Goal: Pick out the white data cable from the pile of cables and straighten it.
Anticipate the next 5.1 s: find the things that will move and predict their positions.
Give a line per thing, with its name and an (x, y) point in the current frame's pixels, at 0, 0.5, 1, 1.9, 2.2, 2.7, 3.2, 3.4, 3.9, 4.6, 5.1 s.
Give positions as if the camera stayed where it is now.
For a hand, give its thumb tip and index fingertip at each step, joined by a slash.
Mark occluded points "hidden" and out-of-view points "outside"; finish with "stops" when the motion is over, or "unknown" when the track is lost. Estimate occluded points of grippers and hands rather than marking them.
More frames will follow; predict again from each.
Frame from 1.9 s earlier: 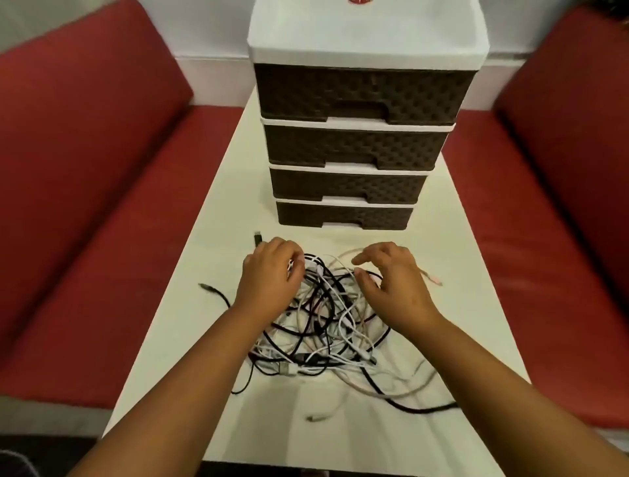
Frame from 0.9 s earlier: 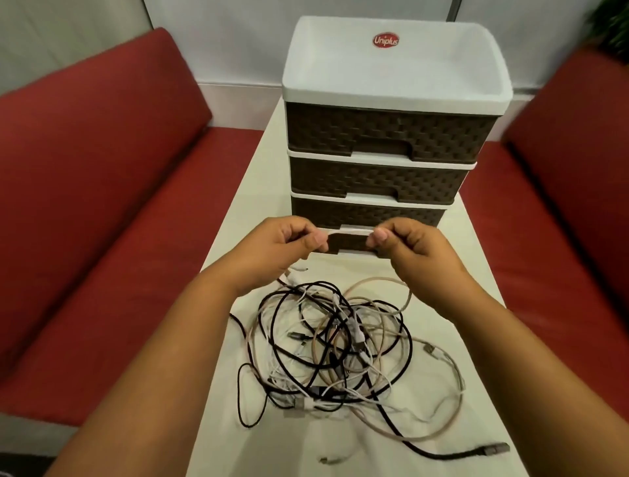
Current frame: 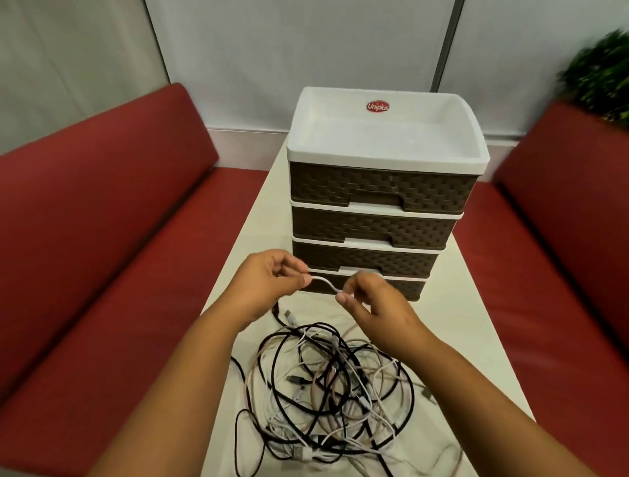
white data cable: (324, 280) (324, 260) (326, 272) (339, 323) (331, 327) (309, 313) (317, 321) (307, 317) (331, 308) (336, 291) (332, 285)
second white data cable: hidden hidden hidden hidden hidden (362, 400) (367, 392) (385, 358) (382, 302) (340, 281) (336, 283)
left hand: (311, 278)/(308, 266) (311, 246)/(326, 252) (261, 222)/(275, 228) (226, 289)/(234, 292) (228, 300)/(239, 301) (258, 303)/(266, 298) (269, 306)/(277, 305) (271, 294)/(281, 299) (308, 270)/(323, 270) (325, 263)/(340, 267) (269, 211)/(278, 217)
right hand: (338, 293)/(341, 296) (327, 269)/(325, 286) (357, 282)/(353, 297) (433, 336)/(432, 344) (446, 339)/(439, 343) (364, 393)/(369, 398) (374, 399)/(377, 406) (384, 351)/(385, 354) (363, 264)/(362, 260) (343, 289)/(346, 290) (377, 322)/(376, 333)

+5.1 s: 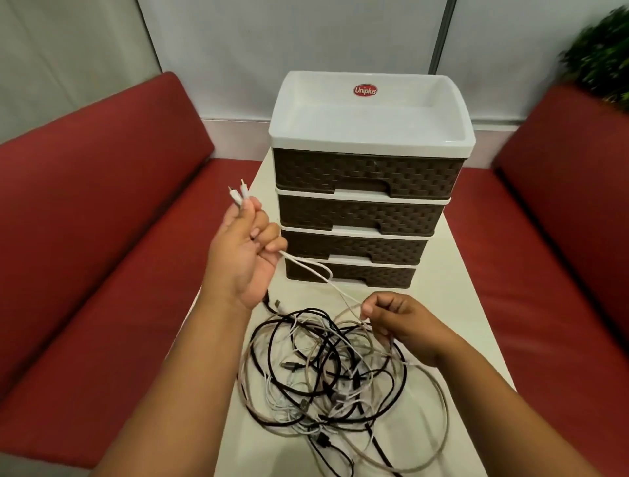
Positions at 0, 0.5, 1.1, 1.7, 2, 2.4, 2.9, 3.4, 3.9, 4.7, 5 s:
white data cable: (316, 272) (310, 278) (309, 270) (317, 308) (297, 330) (293, 333) (287, 326) (286, 328) (283, 306) (311, 278) (291, 240)
tangled pile of cables: (329, 376) (329, 376) (329, 376) (329, 376) (329, 376) (329, 376) (329, 376) (329, 376) (329, 376) (291, 363) (273, 394)
second white data cable: (319, 270) (314, 278) (311, 272) (320, 308) (299, 331) (296, 334) hidden hidden hidden hidden hidden
third white data cable: hidden hidden hidden (288, 429) (288, 429) (288, 429) (297, 322) (270, 326) (272, 315) hidden hidden
left hand: (250, 199)/(258, 205) (230, 220)/(237, 224) (245, 211)/(248, 217) (226, 273)/(227, 289) (222, 288)/(233, 305) (222, 286)/(238, 303) (259, 275)/(269, 281) (272, 279)/(298, 281) (226, 216)/(243, 235) (282, 243)/(279, 255) (231, 201)/(232, 228)
right hand: (362, 308)/(361, 320) (392, 319)/(388, 319) (331, 288)/(330, 304) (397, 324)/(400, 337) (338, 376)/(340, 366) (306, 398)/(307, 396) (322, 283)/(310, 286) (279, 275)/(278, 278) (287, 333)/(291, 346) (343, 265)/(336, 291) (348, 214)/(331, 242)

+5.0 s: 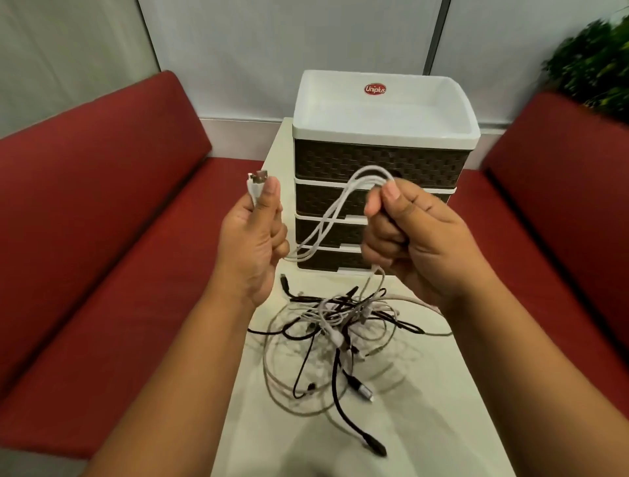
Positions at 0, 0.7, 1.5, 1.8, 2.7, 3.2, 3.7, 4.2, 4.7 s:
white data cable: (329, 214) (309, 263) (351, 214) (355, 228) (345, 180) (337, 186) (340, 196) (336, 201) (307, 202)
tangled pile of cables: (339, 329) (348, 342) (348, 342) (348, 342) (356, 339) (340, 343) (330, 331) (327, 332) (344, 335)
left hand: (275, 179)/(272, 206) (197, 162)/(218, 191) (385, 275)/(371, 265) (368, 254)/(360, 264) (342, 145)/(346, 157) (330, 144)/(333, 157) (336, 162)/(338, 173) (328, 169)/(328, 178) (291, 163)/(297, 178)
right hand: (381, 191)/(368, 214) (375, 326)/(377, 342) (369, 213)/(363, 223) (377, 221)/(377, 228) (374, 279)/(381, 291) (358, 323)/(362, 325) (349, 319)/(355, 324) (344, 322)/(347, 321) (367, 282)/(368, 282)

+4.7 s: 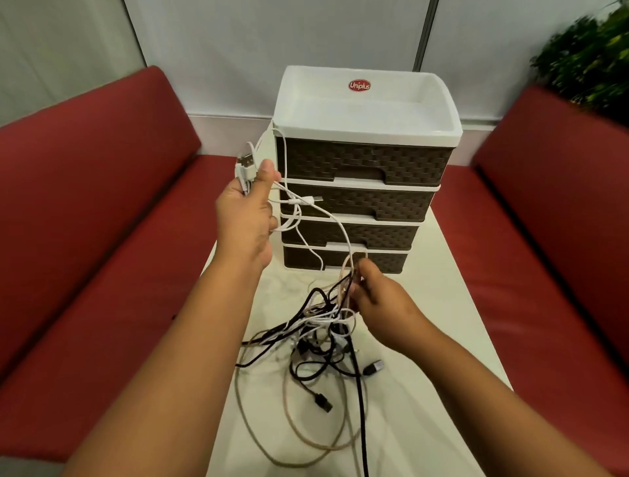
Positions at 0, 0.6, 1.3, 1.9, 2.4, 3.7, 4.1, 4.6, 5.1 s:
white data cable: (287, 202) (266, 205) (302, 236) (315, 268) (320, 263) (320, 239) (288, 235) (288, 236) (296, 243)
tangled pile of cables: (324, 336) (339, 314) (340, 307) (340, 316) (342, 315) (353, 309) (369, 356) stops
black data cable: hidden hidden hidden hidden hidden (364, 195) (379, 213) (431, 298) (431, 298)
left hand: (269, 162)/(276, 177) (244, 172)/(249, 184) (318, 243)/(303, 250) (331, 285)/(322, 290) (337, 267)/(332, 283) (325, 247)/(330, 257) (287, 213)/(296, 221) (285, 198)/(297, 224) (306, 164)/(292, 197)
right hand: (350, 282)/(351, 281) (346, 246)/(346, 251) (364, 239)/(362, 246) (350, 247)/(350, 254) (348, 242)/(352, 249) (387, 183)/(383, 174) (402, 213)/(401, 206) (426, 270)/(420, 269) (299, 254)/(299, 220)

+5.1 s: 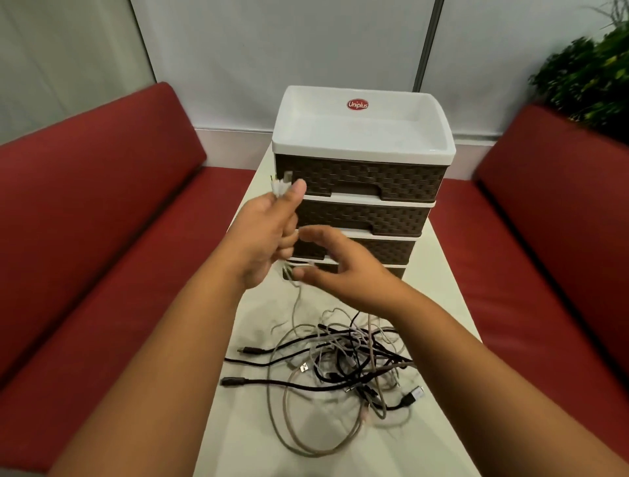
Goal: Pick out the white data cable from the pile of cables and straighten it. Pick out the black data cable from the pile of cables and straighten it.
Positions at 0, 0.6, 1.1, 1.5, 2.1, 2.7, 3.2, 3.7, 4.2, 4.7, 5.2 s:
white data cable: (290, 258) (303, 208) (326, 205) (340, 284) (317, 316) (304, 324) (305, 318) (293, 318) (291, 304) (294, 291) (295, 280)
black data cable: (419, 315) (419, 315) (419, 315) (419, 315) (419, 315) (344, 328) (331, 241) (306, 305) (292, 268) (289, 259) (295, 273)
left hand: (302, 182)/(287, 213) (154, 88)/(167, 142) (155, 116)/(168, 168) (219, 247)/(209, 279) (248, 274)/(233, 302) (257, 274)/(243, 303) (287, 275)/(297, 289) (276, 265)/(267, 273) (297, 260)/(292, 262) (292, 253)/(304, 264) (265, 238)/(280, 253)
right hand: (293, 268)/(295, 235) (369, 232)/(370, 248) (413, 214)/(430, 228) (436, 286)/(456, 300) (365, 367)/(356, 368) (349, 315)/(351, 319) (346, 228)/(347, 236) (326, 293)/(327, 310) (300, 279)/(302, 293) (299, 276)/(311, 288) (310, 283)/(315, 294)

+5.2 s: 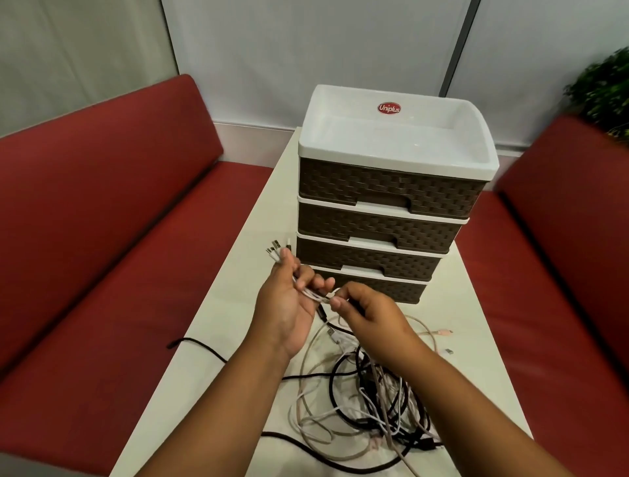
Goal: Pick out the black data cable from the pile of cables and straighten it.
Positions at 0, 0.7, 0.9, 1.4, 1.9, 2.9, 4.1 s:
white data cable: (314, 295) (300, 268) (308, 273) (307, 271) (313, 232) (307, 288) (327, 302)
black data cable: (319, 293) (324, 268) (316, 276) (306, 270) (306, 234) (295, 304) (312, 330)
fourth white data cable: hidden hidden hidden hidden hidden (378, 372) (326, 213)
left hand: (285, 248)/(301, 265) (179, 182)/(191, 204) (212, 182)/(220, 217) (228, 183)/(218, 226) (156, 165)/(151, 211) (232, 240)/(212, 274) (273, 248)/(287, 275)
right hand: (329, 299)/(334, 311) (434, 288)/(459, 320) (404, 299)/(411, 304) (332, 287)/(343, 306) (403, 238)/(426, 263) (369, 352)/(384, 361) (367, 251)/(350, 250)

